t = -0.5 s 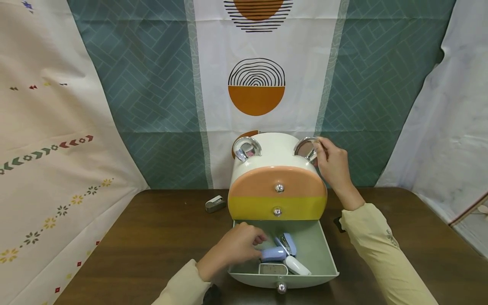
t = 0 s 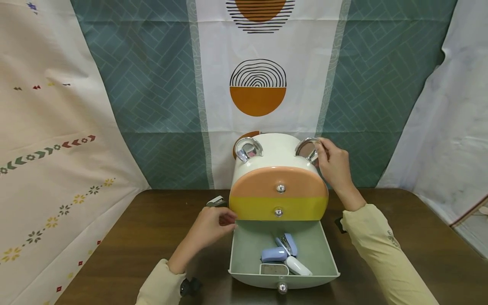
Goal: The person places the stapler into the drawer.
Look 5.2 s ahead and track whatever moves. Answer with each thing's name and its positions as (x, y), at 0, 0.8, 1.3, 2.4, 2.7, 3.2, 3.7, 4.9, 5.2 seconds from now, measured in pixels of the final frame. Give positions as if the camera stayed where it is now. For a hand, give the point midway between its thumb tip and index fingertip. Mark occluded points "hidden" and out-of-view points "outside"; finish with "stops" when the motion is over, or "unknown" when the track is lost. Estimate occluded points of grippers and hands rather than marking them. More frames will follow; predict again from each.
gray and white mini stapler: (217, 202) (218, 203) (217, 203) (200, 207) (202, 212) (216, 223) (239, 247) (258, 261) (261, 261)
left hand: (235, 224) (210, 203) (210, 207) (192, 210) (194, 217) (208, 229) (233, 247) (244, 260) (247, 261)

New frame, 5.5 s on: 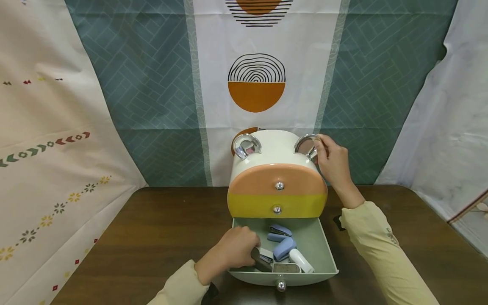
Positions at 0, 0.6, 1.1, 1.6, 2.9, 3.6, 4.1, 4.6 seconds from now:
green drawer with silver knob: (282, 252) (282, 252) (282, 252) (282, 252) (283, 251) (281, 241) (279, 236) (277, 229)
left hand: (249, 259) (253, 255) (258, 260) (275, 294) (278, 294) (274, 271) (272, 255) (271, 240)

